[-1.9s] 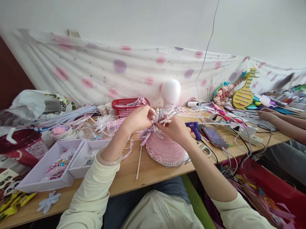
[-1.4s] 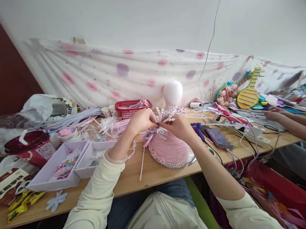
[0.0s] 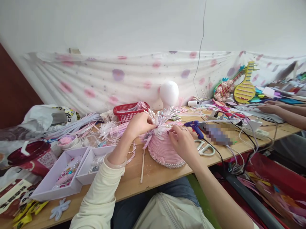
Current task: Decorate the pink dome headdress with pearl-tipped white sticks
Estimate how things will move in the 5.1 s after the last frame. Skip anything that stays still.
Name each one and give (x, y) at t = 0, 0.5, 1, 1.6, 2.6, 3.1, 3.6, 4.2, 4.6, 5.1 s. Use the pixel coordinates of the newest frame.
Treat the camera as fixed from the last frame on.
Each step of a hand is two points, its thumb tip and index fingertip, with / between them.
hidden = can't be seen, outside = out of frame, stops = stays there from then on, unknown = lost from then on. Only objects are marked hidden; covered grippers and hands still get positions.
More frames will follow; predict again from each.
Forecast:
wooden stick: (142, 165) (142, 165) (142, 165) (142, 165) (142, 167) (169, 172) (189, 146) (190, 136) (188, 135) (187, 135)
right hand: (172, 132)/(166, 129) (165, 132)/(164, 130) (167, 131)/(165, 129) (163, 121)/(162, 124) (144, 168)/(143, 169) (165, 170)/(170, 176) (186, 145)/(189, 141) (184, 133)/(183, 130) (186, 132)/(185, 132) (187, 133)/(187, 135)

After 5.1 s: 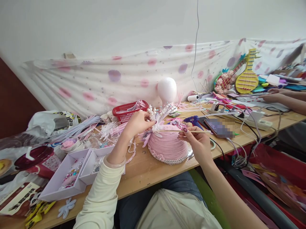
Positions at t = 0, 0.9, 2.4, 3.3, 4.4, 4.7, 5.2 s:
wooden stick: (184, 131) (182, 134) (177, 141) (176, 140) (175, 141) (173, 152) (219, 143)
right hand: (184, 129)/(185, 131) (185, 133)/(185, 133) (174, 142)/(173, 142) (174, 142)/(174, 141) (174, 143)/(172, 141) (178, 156)/(174, 153) (236, 145)/(230, 147)

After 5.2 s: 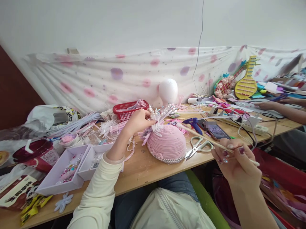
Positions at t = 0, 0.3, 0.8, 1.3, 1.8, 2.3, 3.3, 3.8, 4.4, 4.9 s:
wooden stick: (218, 144) (224, 143) (189, 144) (179, 130) (163, 133) (164, 131) (165, 133) (163, 133) (164, 132) (164, 130)
right hand: (234, 147)/(228, 149) (241, 143)/(230, 151) (189, 145)/(187, 147) (186, 132)/(182, 137) (166, 133)/(165, 136) (168, 133)/(167, 135) (168, 133)/(167, 135) (166, 133)/(166, 136) (167, 132)/(165, 133) (167, 130)/(167, 133)

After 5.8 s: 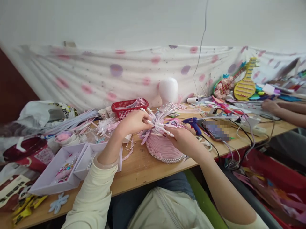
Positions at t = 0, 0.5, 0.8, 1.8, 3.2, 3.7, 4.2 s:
wooden stick: (166, 135) (164, 137) (162, 138) (203, 133) hidden hidden hidden
left hand: (152, 126)/(151, 128) (153, 131)/(152, 130) (145, 139)/(148, 137) (145, 138)/(141, 131) (146, 150)/(144, 152) (194, 166)/(197, 161) (233, 209)/(235, 176)
right hand: (170, 135)/(162, 134) (169, 135)/(166, 138) (171, 137)/(167, 139) (202, 122)/(200, 114) (178, 118)/(176, 115) (242, 104)/(235, 105) (254, 111)/(245, 119)

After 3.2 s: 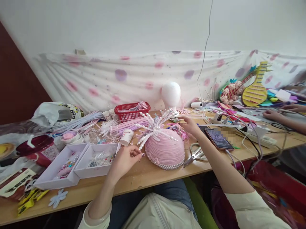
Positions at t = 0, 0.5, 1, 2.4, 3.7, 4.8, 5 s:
pink dome headdress: (165, 148) (165, 148) (165, 148) (165, 148) (165, 148) (161, 152) (158, 152)
left hand: (143, 154)/(141, 155) (187, 174)/(191, 170) (228, 225)/(230, 189) (149, 136)/(146, 135) (148, 143)/(143, 135) (150, 143)/(149, 135) (146, 141)/(145, 134)
right hand: (178, 123)/(177, 119) (241, 112)/(234, 113) (255, 121)/(245, 128) (153, 130)/(144, 133) (174, 129)/(169, 128) (169, 141)/(168, 133) (165, 145)/(165, 135)

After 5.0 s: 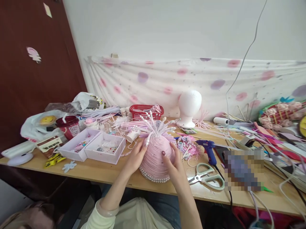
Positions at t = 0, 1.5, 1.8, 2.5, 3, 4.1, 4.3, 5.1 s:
bunch of pearl-tipped white sticks: hidden hidden hidden (114, 100) (190, 161) (203, 189) (187, 183) (128, 147)
left hand: (147, 143)/(149, 137) (115, 111)/(117, 111) (128, 110)/(126, 108) (120, 92)/(122, 94) (165, 162)/(170, 165) (175, 186)/(175, 194) (161, 175)/(162, 184) (127, 161)/(128, 158)

